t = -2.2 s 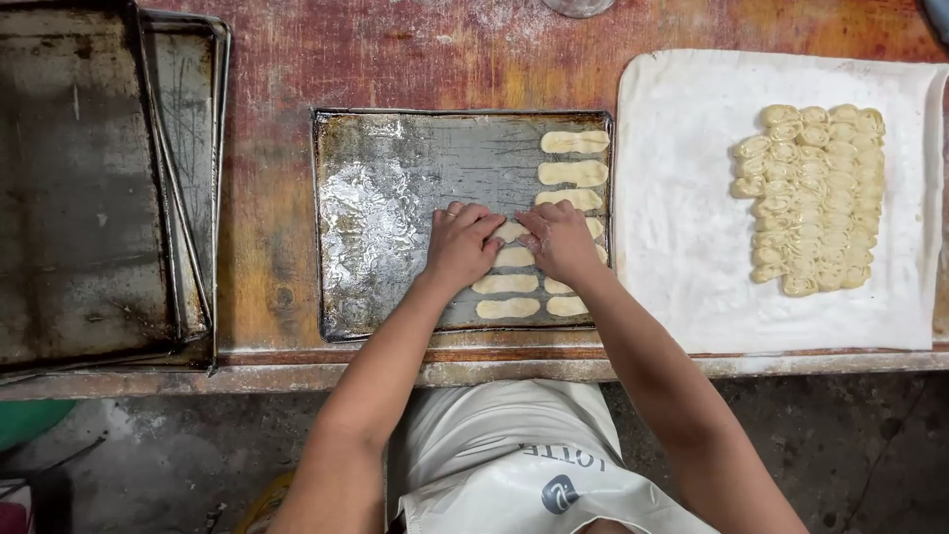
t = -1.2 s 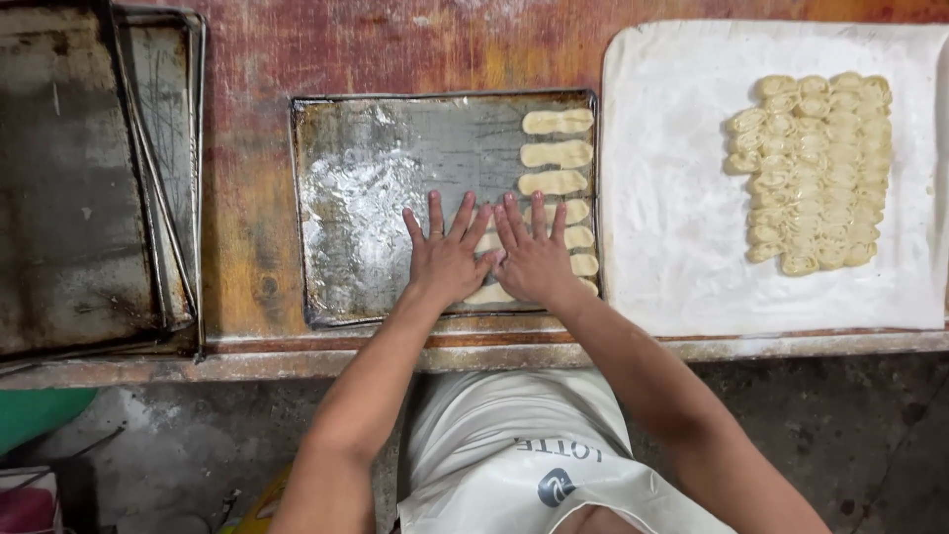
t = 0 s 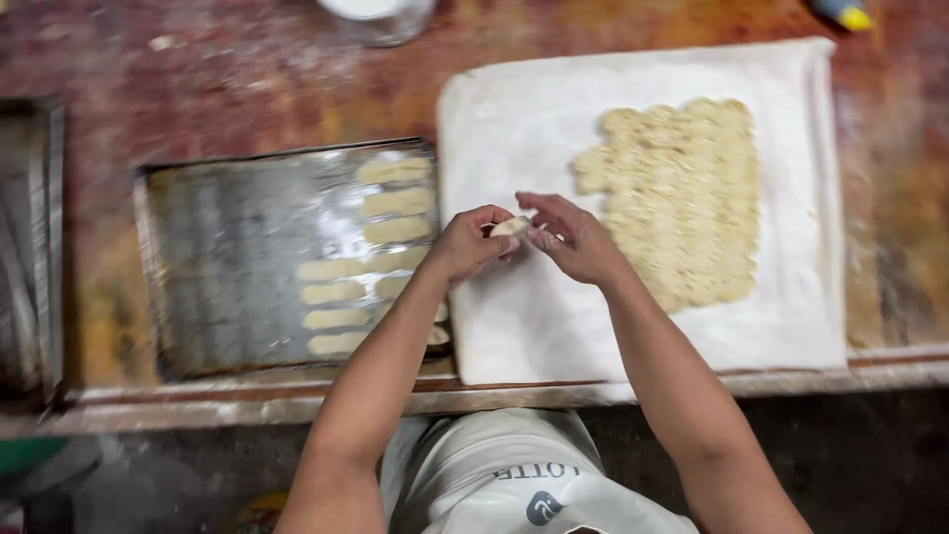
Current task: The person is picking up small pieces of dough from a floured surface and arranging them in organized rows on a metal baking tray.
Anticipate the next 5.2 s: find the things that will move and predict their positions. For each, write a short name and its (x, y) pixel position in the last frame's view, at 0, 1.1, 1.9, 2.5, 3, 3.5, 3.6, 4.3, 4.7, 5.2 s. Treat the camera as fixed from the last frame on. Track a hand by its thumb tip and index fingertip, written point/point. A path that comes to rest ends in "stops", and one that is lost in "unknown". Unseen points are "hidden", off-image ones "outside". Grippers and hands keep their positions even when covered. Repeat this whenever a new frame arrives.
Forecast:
pale dough strip: (510, 227) (326, 252) (315, 248) stops
pale dough strip: hidden hidden hidden (446, 215) (337, 210) (323, 225) (322, 225) (300, 245) (304, 224) (304, 224)
pale dough strip: hidden hidden hidden (416, 195) (290, 166) (290, 166) (290, 166) (290, 166) (314, 171) (321, 201)
left hand: (512, 245)/(516, 225) (323, 284)/(316, 237) (599, 193)/(602, 173) (423, 206)/(420, 187) (278, 207)/(275, 193) (311, 243)/(310, 220) (313, 241)/(311, 220) (300, 267)/(295, 220) (327, 191)/(308, 158) (311, 194)/(321, 189)
right hand: (527, 234)/(520, 201) (324, 287)/(317, 236) (603, 223)/(606, 200) (430, 228)/(432, 201) (351, 210)/(357, 194) (341, 231)/(340, 213) (332, 232)/(332, 214) (302, 267)/(309, 217) (336, 221)/(339, 182) (351, 202)/(351, 183)

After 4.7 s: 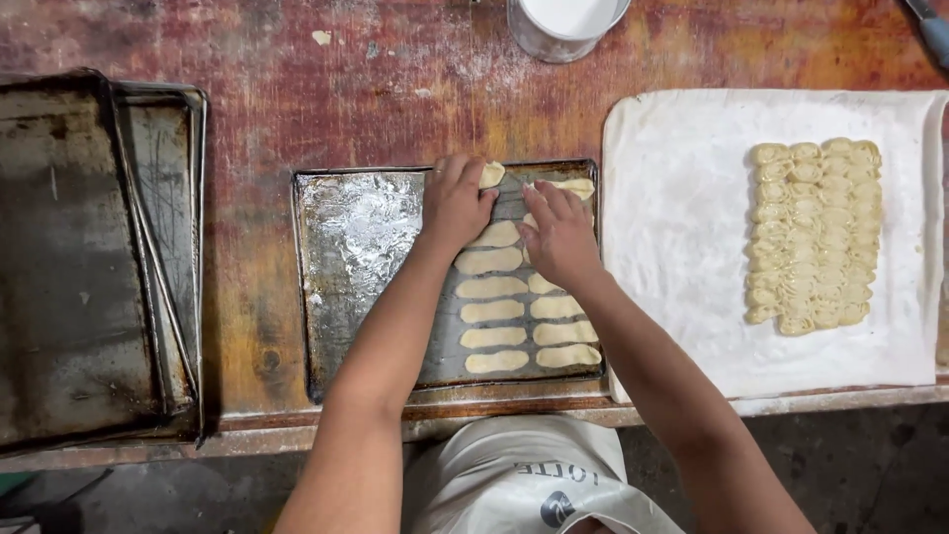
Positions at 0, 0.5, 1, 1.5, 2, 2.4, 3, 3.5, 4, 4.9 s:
pale dough strip: (488, 175) (494, 207) (488, 206) stops
pale dough strip: hidden hidden hidden hidden hidden (758, 305) (710, 285) (496, 180) (488, 185) (488, 179)
left hand: (495, 196)/(484, 162) (485, 199)/(491, 194) (476, 208)/(481, 192) (499, 230)/(490, 194) (507, 235)/(490, 186) (757, 320)/(758, 311) (715, 305)/(711, 285) (482, 182)/(486, 171) (502, 208)/(487, 168) (732, 307)/(735, 298)
right hand: (518, 229)/(524, 189) (535, 210)/(534, 191) (501, 211)/(502, 201) (495, 235)/(487, 194) (524, 269)/(534, 214) (778, 307)/(778, 294) (762, 301)/(758, 261) (494, 183)/(495, 171) (496, 210)/(488, 169) (774, 313)/(779, 302)

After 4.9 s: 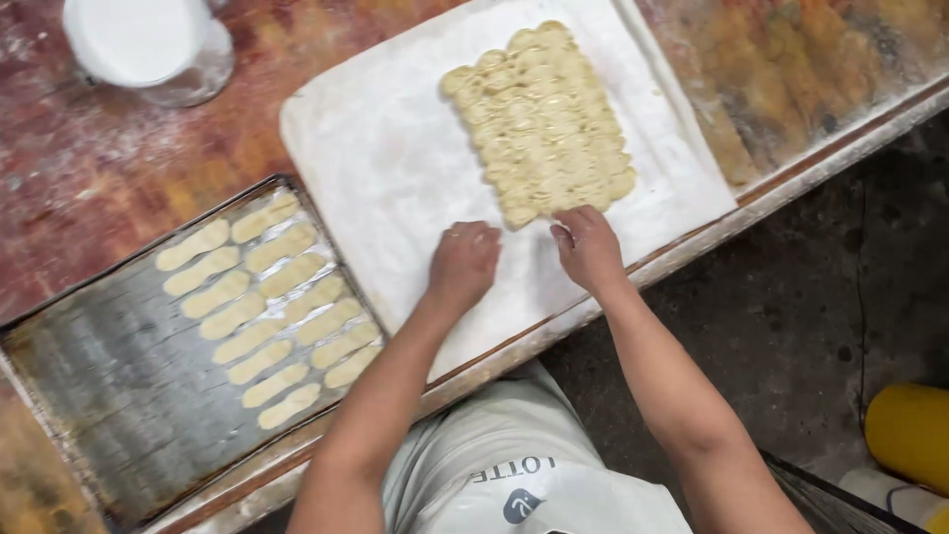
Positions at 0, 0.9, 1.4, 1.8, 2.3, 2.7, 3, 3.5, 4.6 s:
pale dough strip: (489, 233) (278, 389) (241, 438) (221, 457) stops
pale dough strip: hidden hidden hidden hidden hidden (526, 209) (508, 209) (269, 387) (224, 461)
left hand: (500, 246)/(500, 236) (276, 401)/(267, 384) (224, 455)/(220, 447) (225, 509)/(211, 457) (245, 476)/(221, 438) (523, 222)/(523, 208) (509, 228)/(508, 220) (262, 400)/(255, 388) (215, 486)/(193, 442)
right hand: (554, 229)/(555, 216) (276, 401)/(272, 386) (239, 448)/(248, 435) (231, 505)/(226, 448) (301, 452)/(271, 397) (541, 232)/(541, 214) (552, 218)/(544, 204) (266, 399)/(264, 380) (217, 489)/(212, 430)

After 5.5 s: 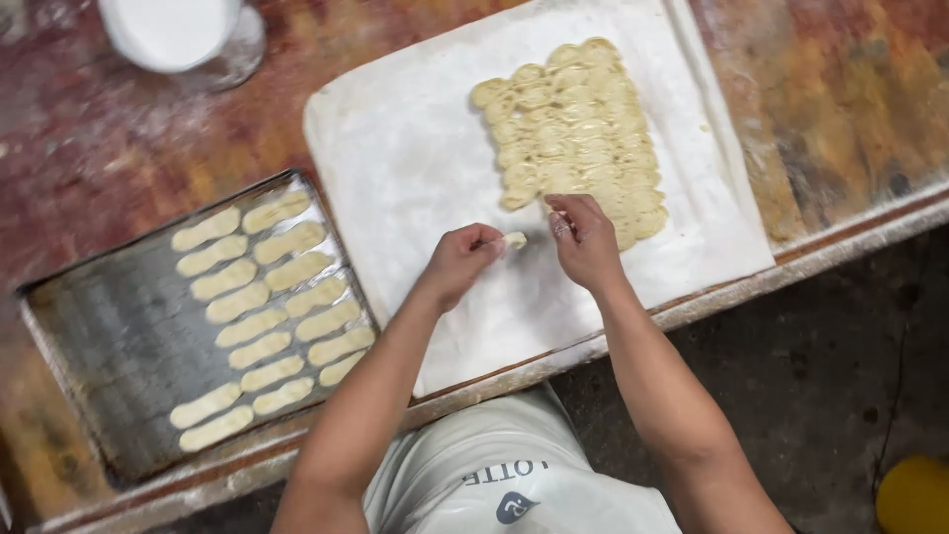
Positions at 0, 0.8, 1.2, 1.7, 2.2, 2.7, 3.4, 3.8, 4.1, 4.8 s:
pale dough strip: (512, 240) (218, 368) (201, 410) (183, 396) stops
pale dough strip: hidden hidden hidden hidden (522, 213) (268, 328) (185, 364) (171, 401) (166, 376) (166, 376)
left hand: (499, 246)/(503, 242) (183, 389)/(182, 375) (169, 448)/(163, 400) (367, 311)/(353, 288) (520, 225)/(516, 216) (278, 334)/(272, 317) (168, 374)/(172, 369) (159, 416)/(152, 373) (234, 352)/(188, 321) (492, 209)/(496, 206)
right hand: (556, 214)/(548, 198) (210, 378)/(218, 365) (191, 439)/(187, 385) (414, 292)/(419, 256) (559, 216)/(557, 204) (280, 328)/(276, 314) (193, 367)/(205, 360) (184, 412)/(167, 363) (270, 362)/(250, 309) (541, 203)/(534, 187)

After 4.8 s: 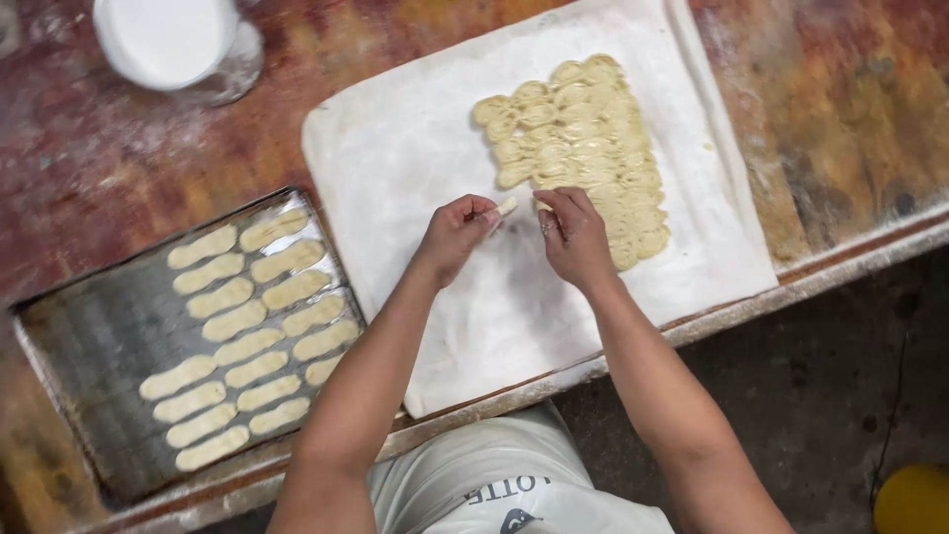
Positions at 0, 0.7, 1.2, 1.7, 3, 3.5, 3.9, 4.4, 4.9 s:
pale dough strip: (504, 208) (195, 344) (163, 388) (154, 360) stops
pale dough strip: hidden hidden hidden hidden (172, 327) (147, 349) (144, 336) stops
pale dough strip: hidden hidden hidden hidden hidden hidden hidden (498, 162) (457, 213)
left hand: (495, 217)/(499, 214) (173, 356)/(175, 342) (142, 410)/(143, 363) (284, 308)/(268, 284) (154, 339)/(151, 324) (134, 376)/(133, 331) (139, 370)/(108, 331) (501, 196)/(504, 175) (457, 222)/(453, 215)
right hand: (545, 211)/(537, 195) (193, 349)/(197, 338) (154, 406)/(161, 355) (326, 317)/(323, 264) (170, 335)/(168, 323) (154, 376)/(137, 331) (166, 374)/(165, 314) (509, 224)/(513, 201) (516, 197)/(511, 185)

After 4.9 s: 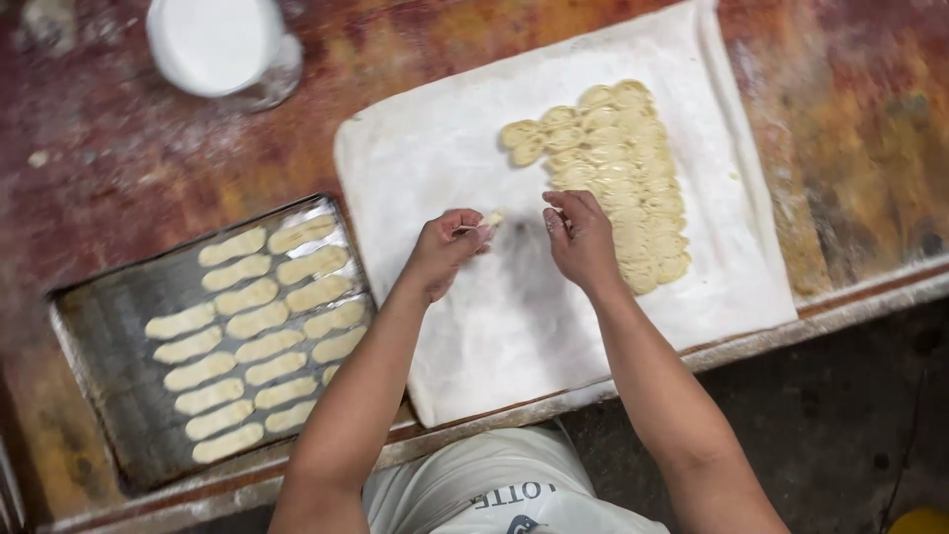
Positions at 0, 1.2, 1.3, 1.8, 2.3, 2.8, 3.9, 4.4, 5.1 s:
pale dough strip: (488, 223) (165, 314) (167, 326) (168, 301) stops
pale dough strip: (525, 153) (525, 153) (525, 153) (525, 153) (533, 139) (354, 245) (70, 299) (109, 284) (172, 259)
left hand: (487, 231)/(483, 224) (157, 340)/(154, 298) (150, 343)/(144, 300) (300, 269)/(282, 239) (539, 166)/(537, 145) (379, 255)/(374, 222) (126, 313)/(129, 272) (212, 264)/(170, 230) (516, 134)/(520, 132)
right hand: (548, 211)/(543, 199) (178, 345)/(172, 295) (174, 341)/(173, 293) (358, 291)/(362, 251) (569, 228)/(574, 211) (371, 260)/(358, 220) (159, 315)/(178, 265) (283, 300)/(276, 252) (569, 232)/(575, 216)

